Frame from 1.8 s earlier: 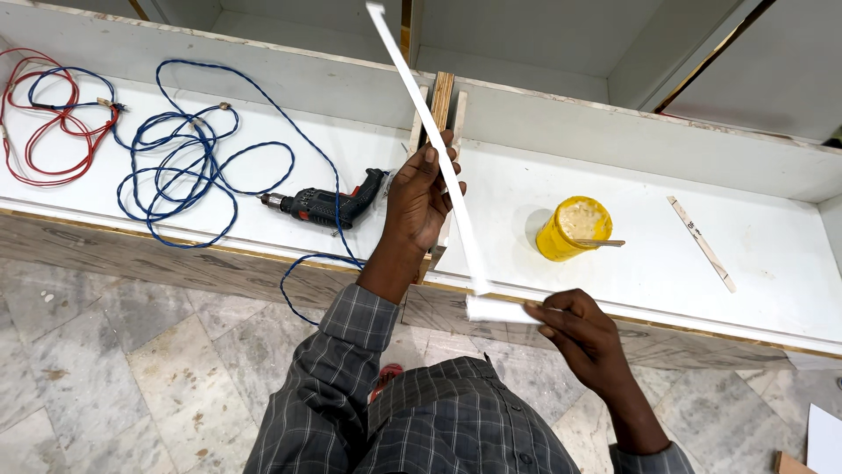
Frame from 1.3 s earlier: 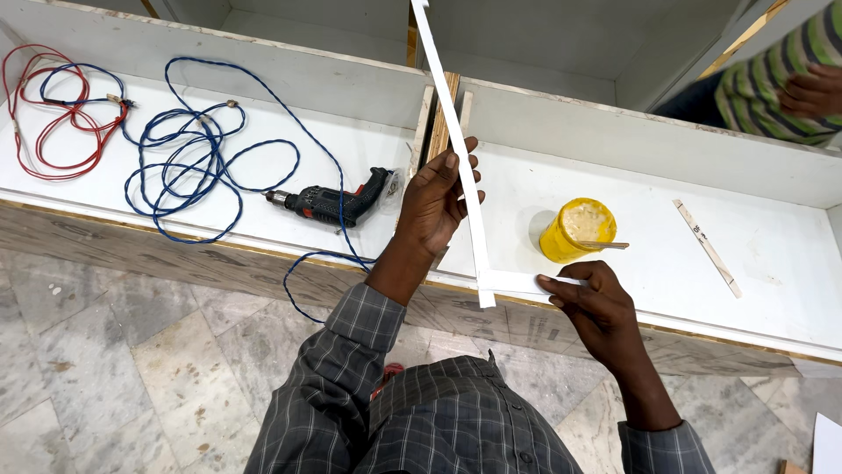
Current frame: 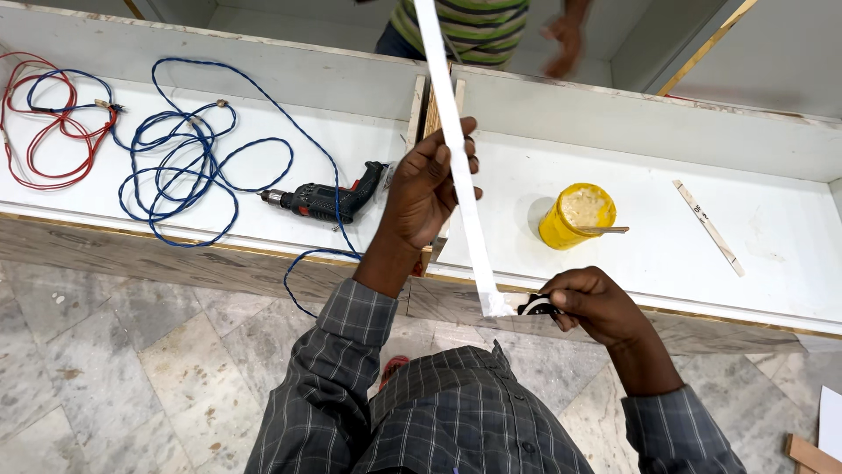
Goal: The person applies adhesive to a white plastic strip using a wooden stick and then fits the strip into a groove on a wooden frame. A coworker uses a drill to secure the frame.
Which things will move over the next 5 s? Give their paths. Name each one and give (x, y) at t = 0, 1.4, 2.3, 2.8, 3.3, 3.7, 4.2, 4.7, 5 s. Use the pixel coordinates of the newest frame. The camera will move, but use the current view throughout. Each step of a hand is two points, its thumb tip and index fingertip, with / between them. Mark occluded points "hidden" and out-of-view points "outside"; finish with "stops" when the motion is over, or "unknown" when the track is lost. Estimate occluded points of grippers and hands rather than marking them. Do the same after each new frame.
long white laminate strip: (454, 138) (468, 146) (474, 147) (478, 146) (475, 143) (478, 144) (476, 141) (479, 137) (437, 130)
short white glue spreader strip: (529, 304) (571, 266) (535, 312) (560, 297) (543, 315) (567, 323) (555, 304) (606, 309) (642, 311)
left hand: (444, 149)/(471, 124) (460, 161)/(485, 138) (472, 161)/(490, 144) (473, 161)/(494, 143) (471, 157)/(489, 139) (474, 158)/(492, 139) (473, 154)/(492, 134) (480, 154)/(492, 134) (484, 175)/(479, 146)
right hand: (557, 295)/(544, 300) (600, 288)/(588, 276) (568, 329)/(551, 309) (590, 323)/(582, 303) (567, 339)/(557, 317) (592, 346)/(587, 326) (576, 328)/(570, 309) (621, 340)/(626, 316) (642, 354)/(655, 330)

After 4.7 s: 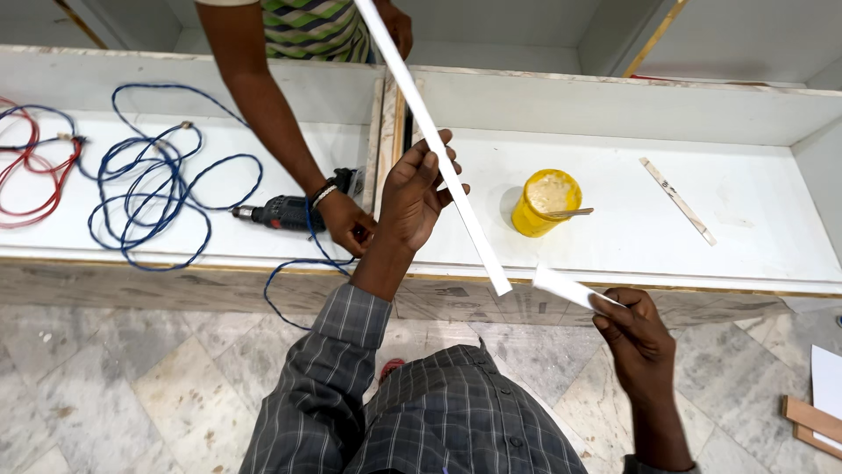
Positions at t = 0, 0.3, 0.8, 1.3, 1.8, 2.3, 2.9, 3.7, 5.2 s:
long white laminate strip: (433, 140) (384, 137) (445, 207) (437, 190) (422, 124) (455, 150) (448, 148) (435, 144) (514, 148)
short white glue spreader strip: (576, 292) (609, 290) (605, 261) (569, 267) (613, 312) (570, 293) (567, 294) (573, 287) (652, 323)
left hand: (435, 156)/(447, 136) (435, 175)/(428, 148) (489, 225)/(475, 188) (470, 210)/(454, 170) (438, 158)/(445, 122) (455, 170)/(473, 143) (448, 164)/(465, 140) (443, 164)/(451, 135) (547, 191)/(542, 157)
right hand: (594, 321)/(595, 298) (614, 332)/(623, 307) (581, 321)/(600, 289) (558, 330)/(569, 298) (636, 342)/(633, 326) (605, 310)/(588, 297) (603, 319)/(589, 303) (606, 323)/(595, 301) (663, 381)/(671, 349)

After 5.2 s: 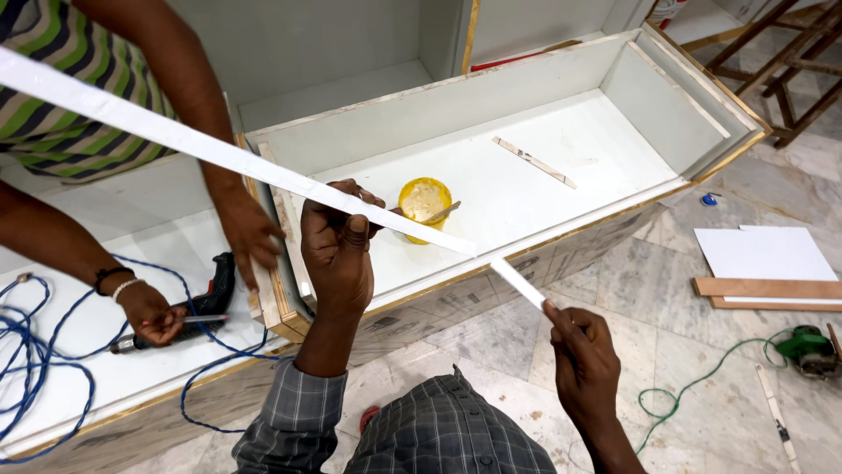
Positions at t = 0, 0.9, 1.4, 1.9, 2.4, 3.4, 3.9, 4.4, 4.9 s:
long white laminate strip: (316, 192) (348, 211) (356, 231) (349, 231) (348, 224) (344, 165) (368, 132) (369, 120) (390, 121)
short white glue spreader strip: (524, 287) (554, 289) (502, 273) (521, 276) (504, 283) (531, 278) (503, 206) (436, 197) (425, 210)
left hand: (361, 220)/(350, 189) (401, 236)/(390, 207) (429, 254)/(418, 226) (421, 247)/(412, 224) (415, 241)/(403, 217) (370, 229)/(366, 210) (380, 210)/(372, 198) (393, 195)/(383, 188) (403, 194)/(391, 186)
right hand: (552, 333)/(543, 304) (565, 345)/(572, 313) (526, 327)/(528, 294) (542, 323)/(545, 292) (511, 335)/(522, 305) (551, 300)/(541, 302) (522, 193)/(525, 190) (445, 172)/(444, 168) (432, 185)/(430, 181)

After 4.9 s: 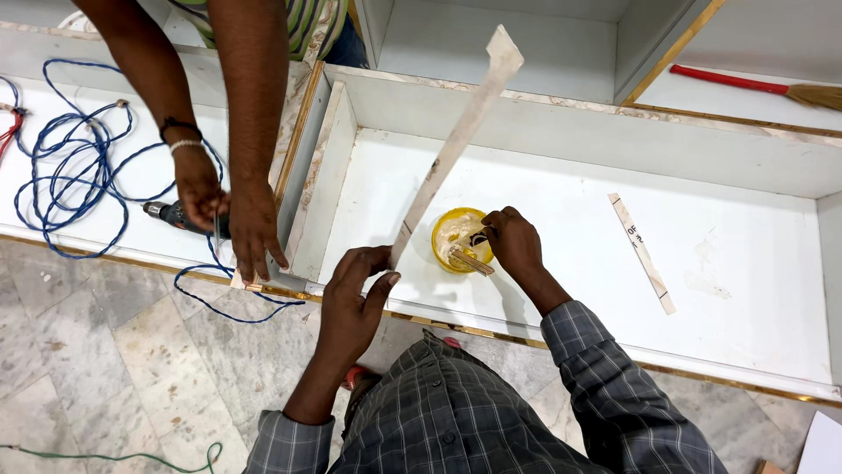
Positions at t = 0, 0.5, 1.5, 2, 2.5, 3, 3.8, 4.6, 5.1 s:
long white laminate strip: (435, 178) (447, 180) (374, 335) (307, 405) (284, 442) outside outside outside (193, 473)
left hand: (396, 274)/(392, 255) (396, 290)/(391, 268) (290, 380)/(289, 351) (231, 421)/(242, 393) (221, 448)/(232, 427) outside outside outside outside
right hand: (488, 230)/(489, 224) (479, 223)/(483, 211) (475, 358)/(480, 353) (381, 432)/(386, 421) outside outside outside (428, 452)/(420, 440) (253, 274)/(223, 279)

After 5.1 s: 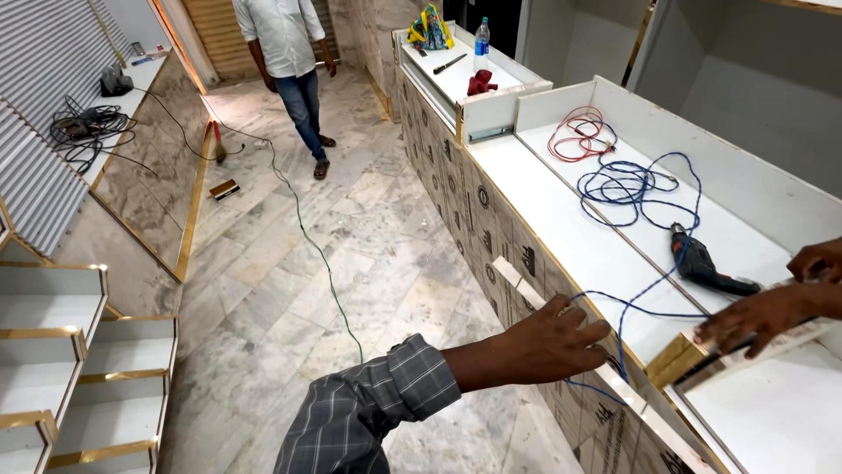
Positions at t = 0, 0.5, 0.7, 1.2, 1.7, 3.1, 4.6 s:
long white laminate strip: (616, 384) (604, 361) (618, 360) (660, 373) (699, 386) outside outside
left hand: (588, 362)/(587, 355) (583, 336)/(576, 329) (600, 339)/(594, 335) (646, 358)/(648, 351) (690, 369)/(694, 361) outside outside
right hand: (743, 339)/(713, 321) (759, 367)/(710, 352) (758, 370)/(706, 358) (753, 372)/(710, 364) outside outside outside

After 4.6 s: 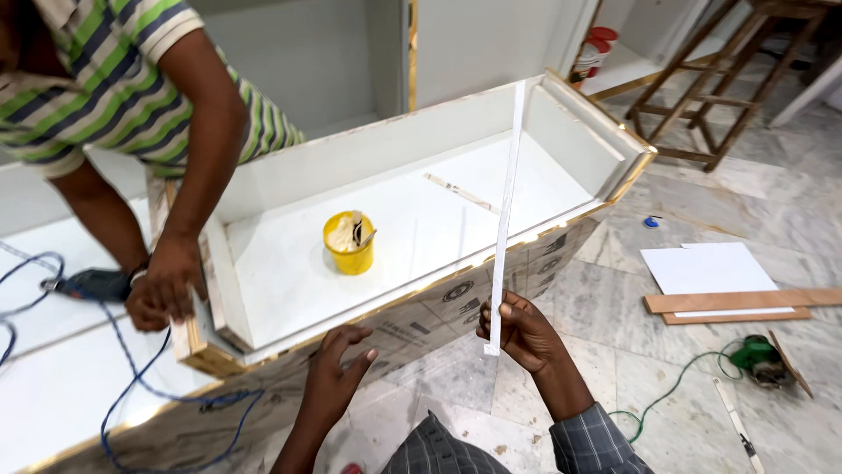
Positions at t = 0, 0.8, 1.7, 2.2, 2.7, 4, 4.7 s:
long white laminate strip: (505, 219) (510, 228) (500, 232) (502, 235) (501, 233) (512, 237) (511, 249)
left hand: (373, 353)/(368, 335) (384, 316)/(439, 320) (427, 353)/(440, 351) (468, 388)/(473, 366) (482, 392)/(491, 368) (505, 428)/(500, 371) (496, 428)/(492, 368)
right hand: (503, 307)/(492, 304) (508, 327)/(496, 322) (503, 329)/(492, 327) (505, 327)/(494, 325) (511, 332)/(496, 330) (512, 326)/(499, 322) (508, 315)/(498, 316)

